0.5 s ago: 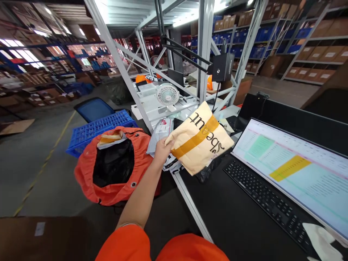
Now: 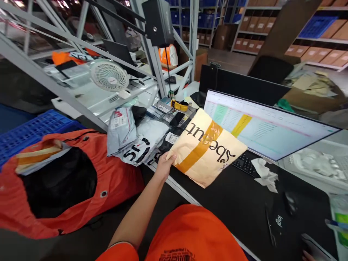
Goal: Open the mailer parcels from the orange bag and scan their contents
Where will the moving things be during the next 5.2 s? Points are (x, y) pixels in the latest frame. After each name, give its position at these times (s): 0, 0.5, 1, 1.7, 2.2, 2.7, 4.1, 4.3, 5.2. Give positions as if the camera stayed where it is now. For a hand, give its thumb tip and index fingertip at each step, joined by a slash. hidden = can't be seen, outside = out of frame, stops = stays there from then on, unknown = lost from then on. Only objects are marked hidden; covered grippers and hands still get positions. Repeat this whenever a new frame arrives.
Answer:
cream mailer with orange tape: (206, 148) (212, 187) (207, 188) (208, 188) (208, 187) (206, 175) (210, 186) (209, 184) (221, 175)
gray handheld barcode scanner: hidden (330, 241) (227, 188) (223, 181) (264, 215) outside stops
left hand: (177, 156)/(177, 154) (195, 199)/(199, 199) (187, 205)/(192, 196) (187, 193)/(185, 185) (191, 191)/(188, 190) (195, 179)/(193, 178) (189, 193)/(195, 188) (191, 191)/(195, 186) (200, 171)/(202, 171)

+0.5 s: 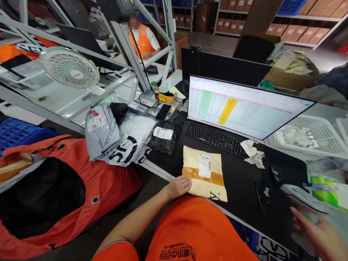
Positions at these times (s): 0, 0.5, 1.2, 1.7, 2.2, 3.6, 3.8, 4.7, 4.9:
cream mailer with orange tape: (204, 173) (200, 175) (201, 175) (201, 174) (197, 164) (201, 173) (201, 171) (210, 161) (208, 169)
gray handheld barcode scanner: (304, 201) (218, 172) (214, 167) (252, 190) (298, 218) stops
left hand: (188, 187)/(193, 187) (183, 194)/(186, 185) (181, 183)/(179, 176) (184, 180)/(182, 181) (186, 170)/(185, 168) (182, 183)/(187, 178) (183, 181)/(187, 176) (189, 161)/(192, 161) (189, 159)/(191, 158)
right hand: (282, 204)/(290, 213) (218, 182)/(219, 182) (216, 170)/(219, 170) unknown

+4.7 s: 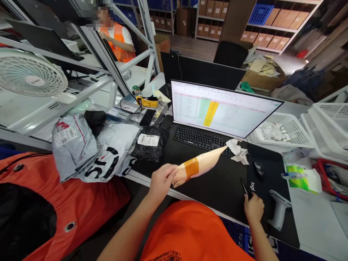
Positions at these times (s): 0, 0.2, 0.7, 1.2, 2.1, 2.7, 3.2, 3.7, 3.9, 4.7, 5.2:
cream mailer with orange tape: (197, 166) (196, 175) (193, 175) (192, 175) (197, 177) (200, 178) (201, 175) (197, 174) (195, 175) (195, 173) (191, 176)
slim black utility knife: (245, 188) (248, 190) (219, 175) (193, 172) (263, 167) (206, 177) (243, 176) (246, 183) stops
translucent white packet with pale yellow contents: hidden hidden hidden hidden hidden hidden hidden hidden hidden (190, 173) (204, 173)
left hand: (175, 168)/(179, 168) (176, 166)/(178, 164) (171, 167)/(173, 165) (172, 168)/(175, 168) (176, 177)/(176, 179) (181, 176)/(183, 178) (187, 176)/(187, 170) (187, 170)/(187, 172) (186, 171)/(188, 174) (184, 158)/(183, 162) (189, 165)/(185, 172)
right hand: (247, 194)/(251, 193) (247, 194)/(249, 192) (224, 181)/(221, 174) (209, 176)/(200, 169) (268, 178)/(263, 169) (221, 183)/(211, 173) (240, 182)/(239, 174) (192, 178)/(191, 170) (189, 181)/(191, 174) (203, 183)/(200, 178) (200, 176)/(194, 158)

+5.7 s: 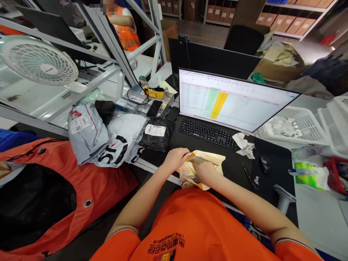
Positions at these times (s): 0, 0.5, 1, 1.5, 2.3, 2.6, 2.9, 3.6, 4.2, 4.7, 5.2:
cream mailer with orange tape: (201, 168) (207, 165) (227, 177) (204, 167) (191, 143) stops
gray handheld barcode scanner: (284, 197) (284, 197) (284, 197) (284, 197) (284, 197) (284, 197) (284, 197) (282, 199) (235, 180) (269, 182) hidden
translucent white packet with pale yellow contents: (224, 164) (241, 164) (264, 180) (235, 169) (204, 158) (200, 161) (205, 164) (201, 168) (197, 165) (199, 168) (200, 169)
left hand: (188, 153)/(188, 155) (189, 162)/(187, 162) (202, 161)/(193, 163) (189, 160)/(182, 166) (189, 161)/(189, 158) (187, 161)/(184, 156) (181, 159)/(181, 157) (181, 163)/(179, 164) (182, 163)/(181, 163) (179, 162)/(179, 165) (179, 166)/(178, 165)
right hand: (197, 174)/(196, 167) (219, 161)/(220, 167) (271, 171)/(267, 169) unknown

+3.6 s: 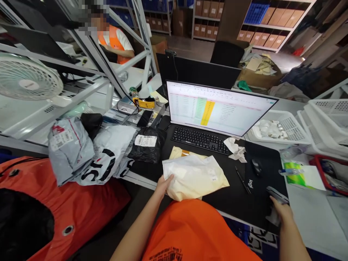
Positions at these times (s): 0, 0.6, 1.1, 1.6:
gray handheld barcode scanner: (277, 201) (229, 186) (262, 185) hidden
right hand: (271, 191)/(275, 197) (224, 193)/(225, 195) (253, 185)/(255, 188) (258, 175)/(268, 171)

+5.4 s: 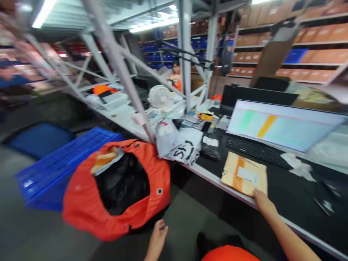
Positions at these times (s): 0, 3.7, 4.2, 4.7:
white SF poly mailer: (185, 146) (190, 140) (192, 133) (231, 149)
left hand: (169, 221)/(163, 220) (194, 151)/(190, 144) (191, 140)/(191, 139) (229, 162)/(229, 161)

